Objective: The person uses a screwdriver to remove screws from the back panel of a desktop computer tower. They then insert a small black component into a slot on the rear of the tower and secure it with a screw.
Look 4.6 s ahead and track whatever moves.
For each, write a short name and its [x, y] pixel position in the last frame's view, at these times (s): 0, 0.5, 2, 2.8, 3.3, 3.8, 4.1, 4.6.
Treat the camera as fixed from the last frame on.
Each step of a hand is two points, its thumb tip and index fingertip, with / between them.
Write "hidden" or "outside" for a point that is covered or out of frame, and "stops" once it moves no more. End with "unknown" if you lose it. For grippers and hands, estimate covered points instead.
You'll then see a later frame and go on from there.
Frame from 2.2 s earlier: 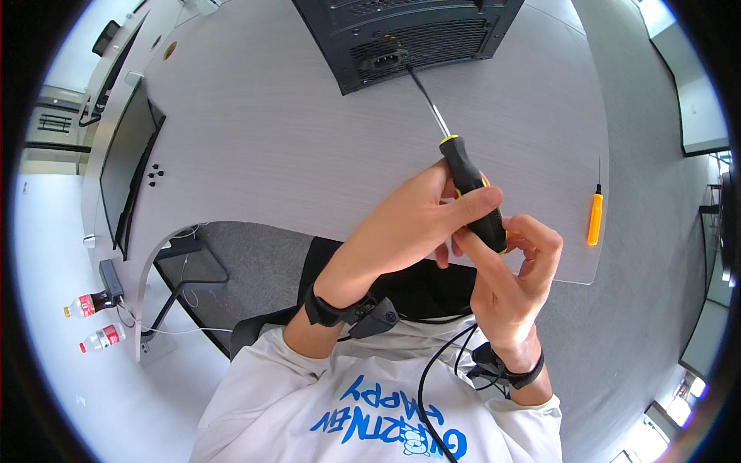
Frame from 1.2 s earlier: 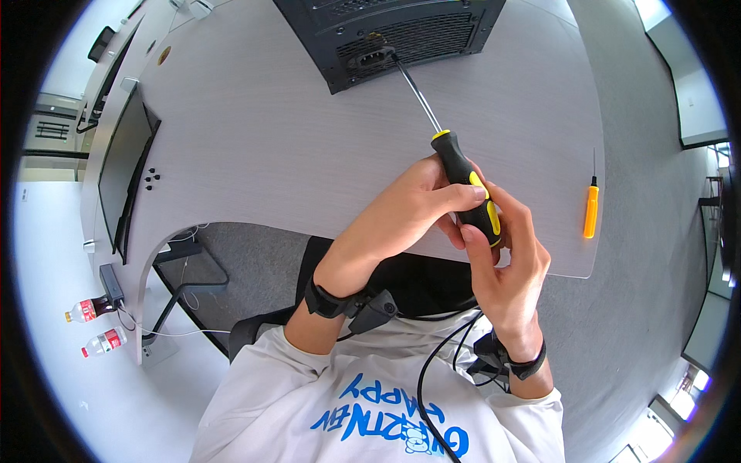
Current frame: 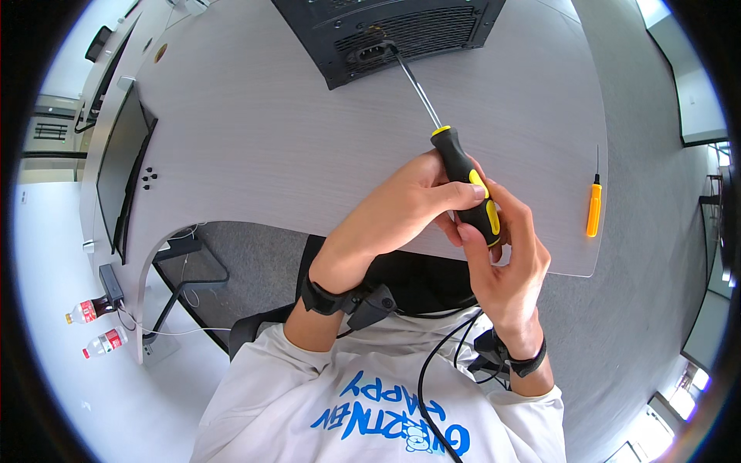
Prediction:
black and yellow screwdriver: [452, 152] [452, 151] [460, 145] [462, 143] [468, 140] [464, 142] [457, 147] [462, 151]
left hand: [478, 186]/[479, 178] [477, 187]/[482, 174] [484, 170]/[476, 136] [474, 147]/[472, 112] [476, 141]/[475, 111] [466, 141]/[473, 110] [464, 139]/[472, 116] [477, 155]/[481, 130]
right hand: [464, 224]/[488, 179] [457, 226]/[489, 180] [481, 230]/[494, 187] [488, 220]/[505, 180] [488, 220]/[515, 169] [482, 217]/[524, 163] [467, 225]/[495, 183] [473, 229]/[500, 190]

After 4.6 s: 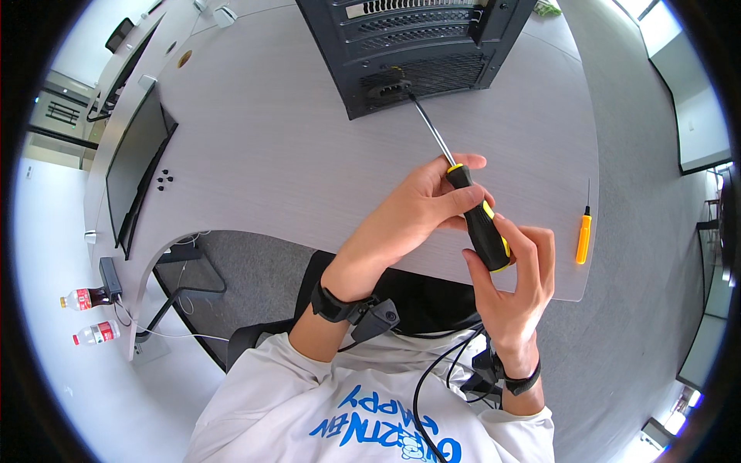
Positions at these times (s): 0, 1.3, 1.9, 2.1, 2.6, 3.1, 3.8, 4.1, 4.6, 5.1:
black and yellow screwdriver: [464, 184] [469, 215] [476, 187] [472, 177] [466, 169] [466, 165] [461, 170] [460, 169] [455, 173] [425, 190]
left hand: [478, 188]/[482, 165] [363, 133]/[375, 137] [280, 134]/[277, 134] [277, 137]/[273, 135] [273, 138]/[270, 140] [274, 140]/[270, 138] stops
right hand: [470, 254]/[496, 219] [503, 260]/[525, 231] [502, 243]/[531, 213] [495, 233]/[526, 203] [484, 225]/[520, 194] [483, 225]/[522, 195] [478, 226]/[513, 198] [479, 222]/[511, 198] [474, 221]/[503, 214] [428, 247]/[460, 233]

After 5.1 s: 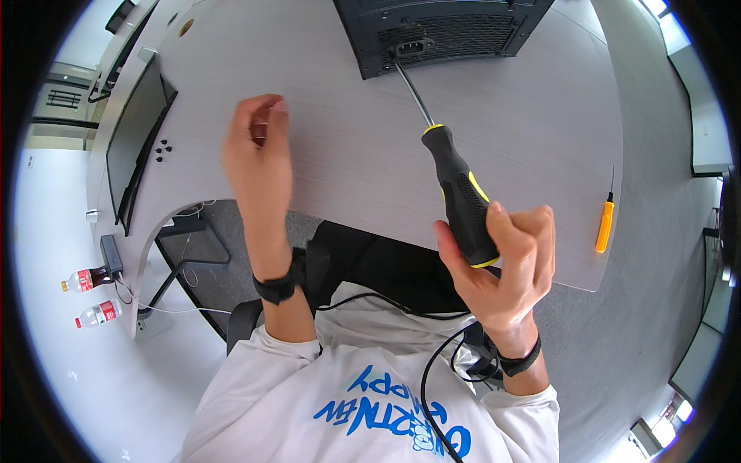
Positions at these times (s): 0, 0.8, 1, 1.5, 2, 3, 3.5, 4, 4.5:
black and yellow screwdriver: [447, 157] [435, 161] [432, 160] [424, 161] [426, 161] [434, 162] [437, 161] [448, 159] [443, 160]
left hand: [280, 105]/[278, 103] [443, 174]/[435, 176] [439, 176]/[432, 175] [434, 172]/[422, 178] [433, 168]/[422, 178] [419, 97]/[427, 103] [422, 94]/[426, 103] [428, 92]/[428, 105] [418, 88]/[429, 98]
right hand: [446, 222]/[486, 208] [436, 244]/[429, 223] [434, 244]/[426, 223] [428, 249]/[419, 225] [432, 247]/[425, 224] [446, 238]/[440, 225] [445, 242]/[450, 211] [453, 239]/[475, 188] [456, 227]/[448, 196]

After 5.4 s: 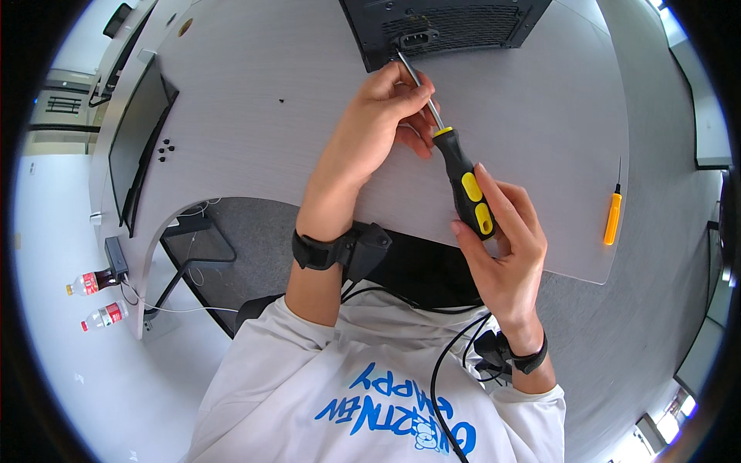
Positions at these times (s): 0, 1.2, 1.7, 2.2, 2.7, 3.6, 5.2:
black and yellow screwdriver: [452, 150] [435, 156] [415, 161] [424, 160] stops
left hand: [427, 81]/[432, 91] [403, 85]/[430, 78] [393, 81]/[416, 75] [394, 79]/[421, 73] [399, 73]/[429, 70] [395, 70]/[423, 70] [419, 107]/[449, 115]
right hand: [461, 226]/[477, 168] [414, 233]/[474, 154] [407, 241]/[442, 169] [412, 240]/[448, 168] [412, 240]/[449, 167] [408, 242]/[442, 168] [413, 234]/[441, 155]

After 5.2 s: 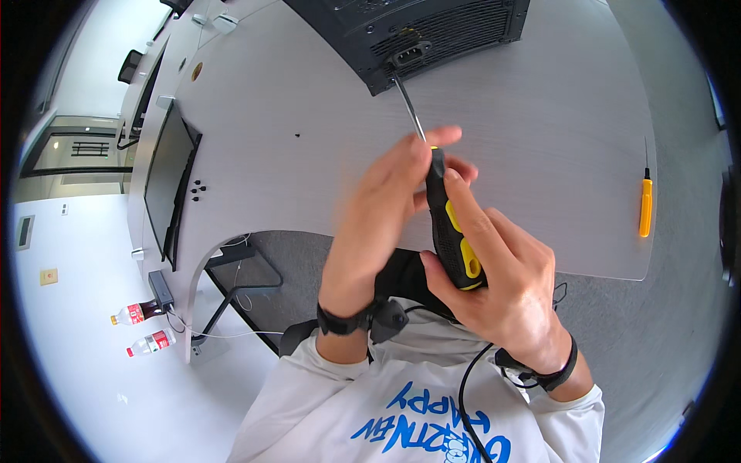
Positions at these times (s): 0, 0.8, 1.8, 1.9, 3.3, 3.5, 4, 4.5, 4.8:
black and yellow screwdriver: [438, 179] [445, 172] [437, 178] [437, 178] [453, 182] [449, 186] [456, 191] stops
left hand: [420, 127]/[457, 127] [414, 150]/[402, 142] [419, 155]/[445, 157] [421, 155]/[447, 157] outside outside outside outside outside
right hand: [436, 254]/[449, 173] [469, 242]/[439, 201] [434, 272]/[458, 187] [437, 270]/[460, 184] [475, 269]/[470, 193] [469, 267]/[457, 201] [473, 274]/[467, 203] [465, 275]/[465, 214] [466, 268]/[457, 212]

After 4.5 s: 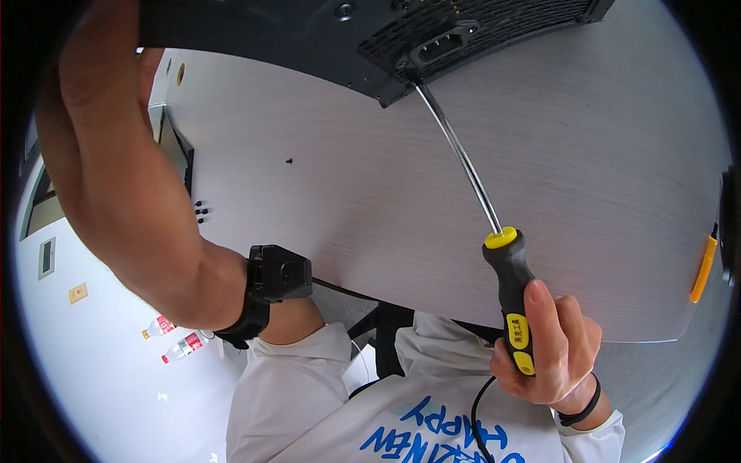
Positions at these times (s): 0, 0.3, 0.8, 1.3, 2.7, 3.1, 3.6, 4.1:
black and yellow screwdriver: [504, 244] [503, 246] [509, 245] [496, 247] [515, 236] [542, 234] [559, 231] [536, 240]
small black screw: [289, 161] [289, 161] [289, 161] [289, 161] [289, 161] [294, 156] [297, 181] [306, 187]
right hand: [503, 336]/[515, 288] [505, 327]/[505, 294] [508, 335]/[510, 294] [495, 336]/[494, 297] [497, 347]/[509, 299] [531, 314]/[519, 311] [552, 315]/[543, 305] [541, 320]/[544, 294]

